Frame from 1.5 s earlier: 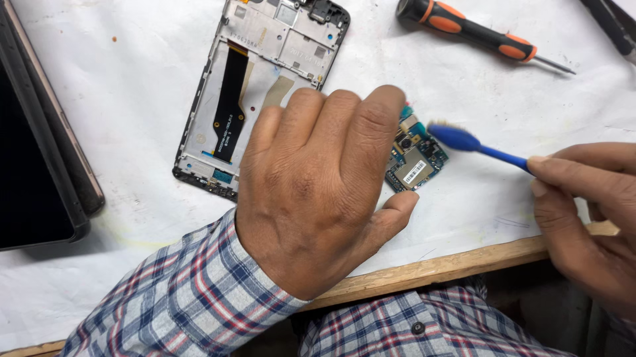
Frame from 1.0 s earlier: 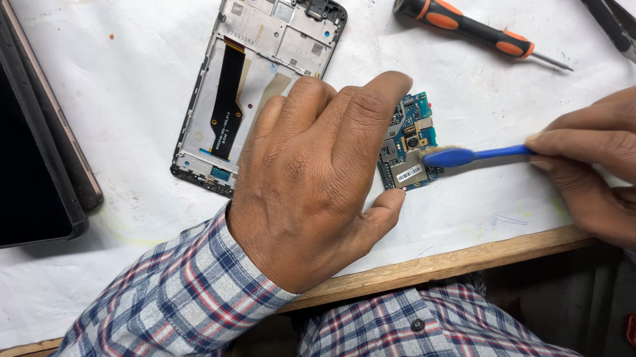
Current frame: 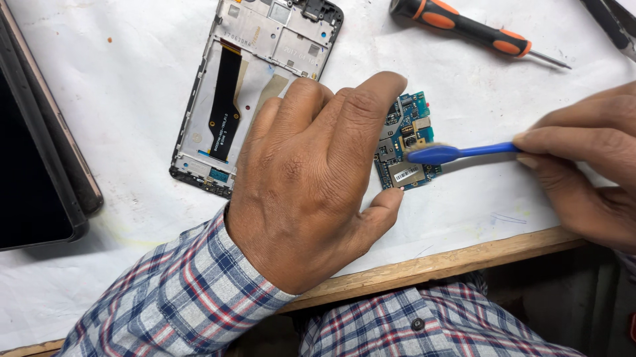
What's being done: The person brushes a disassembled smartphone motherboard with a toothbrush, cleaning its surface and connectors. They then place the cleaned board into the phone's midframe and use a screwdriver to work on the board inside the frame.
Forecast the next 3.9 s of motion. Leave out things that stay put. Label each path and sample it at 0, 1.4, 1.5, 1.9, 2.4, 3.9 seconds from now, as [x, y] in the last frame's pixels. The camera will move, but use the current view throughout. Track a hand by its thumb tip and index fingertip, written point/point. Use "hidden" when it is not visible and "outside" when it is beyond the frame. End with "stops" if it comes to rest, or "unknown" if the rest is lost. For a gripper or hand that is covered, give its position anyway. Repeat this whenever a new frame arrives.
blue smartphone motherboard: [405, 142] [410, 159] [410, 158] [411, 153] [415, 145] [404, 137]
blue toothbrush: [497, 149] hidden hidden [610, 81] [496, 210] [538, 169]
left hand: [393, 191]/[396, 76] [397, 219]/[403, 99] [397, 218]/[404, 99] [402, 216]/[400, 84] [412, 205]/[399, 72] [382, 170]/[401, 72]

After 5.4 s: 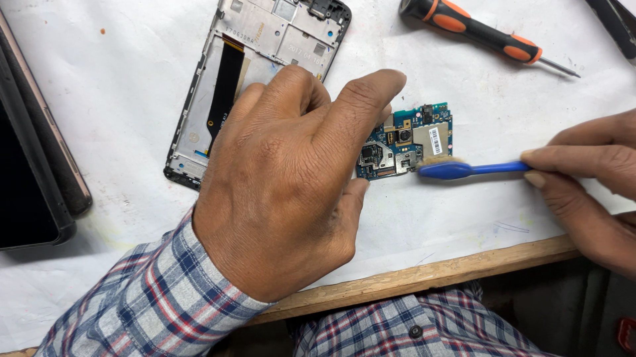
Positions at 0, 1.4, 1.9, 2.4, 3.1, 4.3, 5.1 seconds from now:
blue toothbrush: [507, 167] [520, 169] [489, 156] [500, 162] [477, 150] stops
left hand: [351, 172]/[397, 74] [401, 203]/[413, 76] [404, 194]/[415, 58] [404, 194]/[411, 55] stops
right hand: [538, 180]/[534, 155] [541, 200]/[546, 171] [515, 188]/[514, 160] [528, 192]/[526, 166] [506, 186]/[505, 158] [508, 183]/[507, 156] [514, 186]/[514, 155]

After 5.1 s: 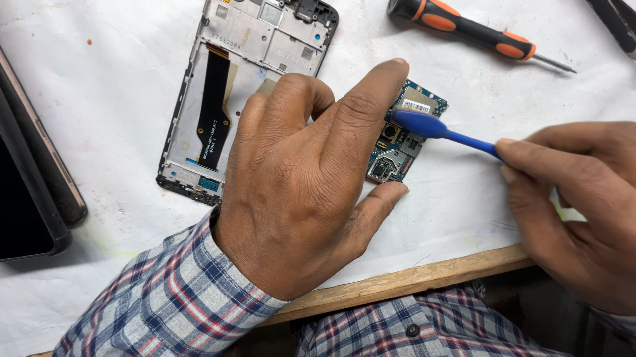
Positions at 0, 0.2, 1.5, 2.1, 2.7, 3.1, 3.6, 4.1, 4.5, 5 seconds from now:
blue toothbrush: [480, 145] [486, 151] [473, 148] [512, 136] [492, 119] [498, 122] [466, 100] [458, 109] [454, 136] [541, 119]
left hand: [402, 192]/[401, 59] [404, 196]/[400, 59] [397, 194]/[390, 62] [399, 193]/[396, 59] [396, 165]/[420, 130] [396, 176]/[381, 184] [393, 180]/[379, 186] [392, 177]/[376, 188] [391, 174]/[380, 180] [390, 200]/[388, 115]
right hand: [514, 182]/[514, 151] [511, 178]/[511, 151] [506, 182]/[503, 153] [538, 168]/[534, 144] [526, 153]/[520, 128] [533, 157]/[525, 130] [505, 134]/[498, 105] [495, 149]/[488, 118] [492, 167]/[489, 137] [553, 157]/[562, 122]

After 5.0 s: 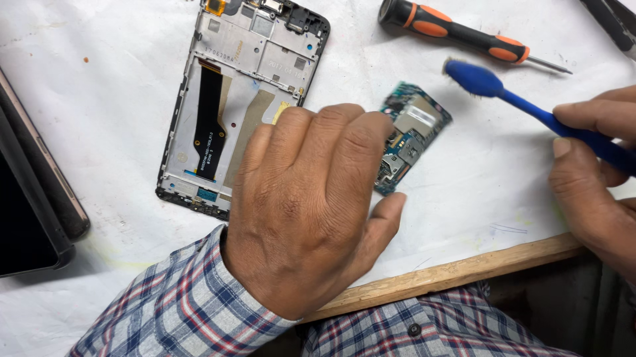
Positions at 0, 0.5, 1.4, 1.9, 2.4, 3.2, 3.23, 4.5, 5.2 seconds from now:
blue smartphone motherboard: [403, 136] [405, 151] [403, 153] [403, 152] [404, 153] [403, 153] [403, 154] [407, 155] [407, 149]
blue toothbrush: [542, 115] [528, 144] [505, 143] [542, 145] [497, 136] [504, 121] [507, 121] [460, 142] [456, 148]
left hand: [390, 202]/[384, 119] [346, 178]/[384, 91] [353, 191]/[364, 74] [354, 191]/[365, 75] [354, 192]/[365, 77] [356, 192]/[362, 76] [356, 192]/[362, 76] [361, 189]/[370, 72] [360, 183]/[370, 71]
right hand: [555, 153]/[563, 118] [570, 168]/[564, 145] [547, 161]/[532, 137] [587, 159]/[572, 139] [545, 152]/[530, 129] [549, 149]/[541, 124] [553, 151]/[544, 125] [510, 167]/[493, 141] [514, 163]/[494, 139]

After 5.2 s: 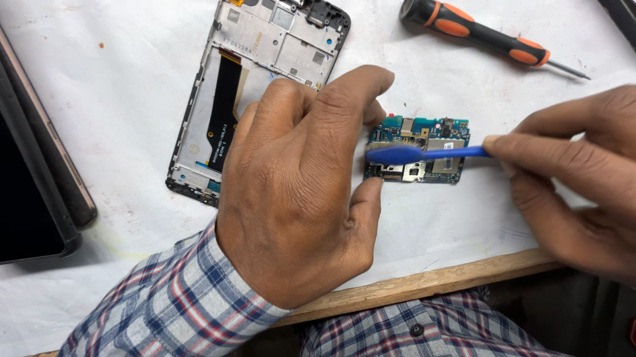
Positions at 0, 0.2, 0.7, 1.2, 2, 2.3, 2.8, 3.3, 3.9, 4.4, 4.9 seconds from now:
blue smartphone motherboard: [417, 150] [417, 149] [418, 144] [422, 141] [418, 120] [412, 115] stops
blue toothbrush: [462, 152] [479, 128] [523, 77] [463, 105] [580, 50] [524, 100] [529, 85] [517, 85] [472, 107] [451, 106] [485, 102]
left hand: [367, 183]/[386, 69] [360, 183]/[381, 65] [365, 173]/[376, 36] [371, 157]/[392, 21] [391, 167]/[395, 33] [399, 175]/[390, 37] [400, 175]/[391, 35] [386, 168]/[390, 41] [368, 141]/[390, 52] [392, 173]/[394, 53] [394, 172]/[392, 53]
right hand: [520, 169]/[502, 144] [527, 141]/[516, 111] [530, 100]/[542, 63] [489, 122]/[501, 99] [565, 82]/[581, 60] [542, 96]/[552, 61] [564, 73]/[571, 51] [547, 92]/[561, 66] [502, 116]/[506, 87] [482, 112]/[488, 87] [517, 113]/[519, 79]

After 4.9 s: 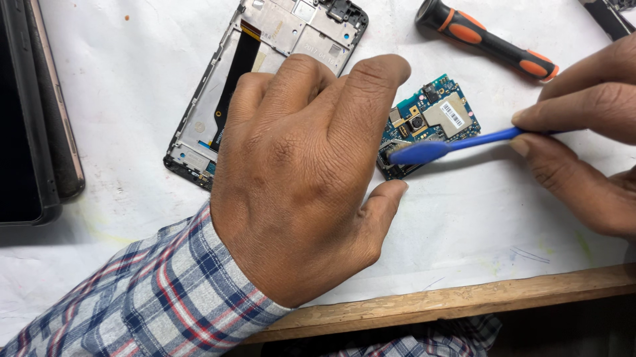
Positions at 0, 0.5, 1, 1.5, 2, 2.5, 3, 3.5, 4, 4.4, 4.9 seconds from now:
blue smartphone motherboard: [422, 129] [420, 130] [417, 130] [414, 130] [414, 131] [412, 131] [408, 142] [397, 136] [403, 134] stops
blue toothbrush: [487, 138] [470, 129] [508, 131] [520, 126] [521, 127] [532, 121] [519, 116] [496, 108] [496, 109] [496, 128] [497, 114]
left hand: [396, 190]/[404, 63] [392, 191]/[401, 65] [390, 193]/[398, 64] [385, 190]/[393, 65] [386, 193]/[394, 64] [380, 191]/[387, 64] [412, 208]/[417, 100] [409, 192]/[401, 47] [417, 194]/[406, 39] [421, 195]/[408, 35] [422, 192]/[409, 38]
right hand: [518, 151]/[520, 118] [511, 142]/[516, 115] [543, 138]/[546, 113] [548, 124]/[551, 108] [550, 118]/[553, 104] [555, 113]/[564, 101] [551, 120]/[557, 101] [531, 116]/[537, 91] [536, 117]/[539, 90] [540, 135]/[545, 107] [540, 121]/[545, 91]

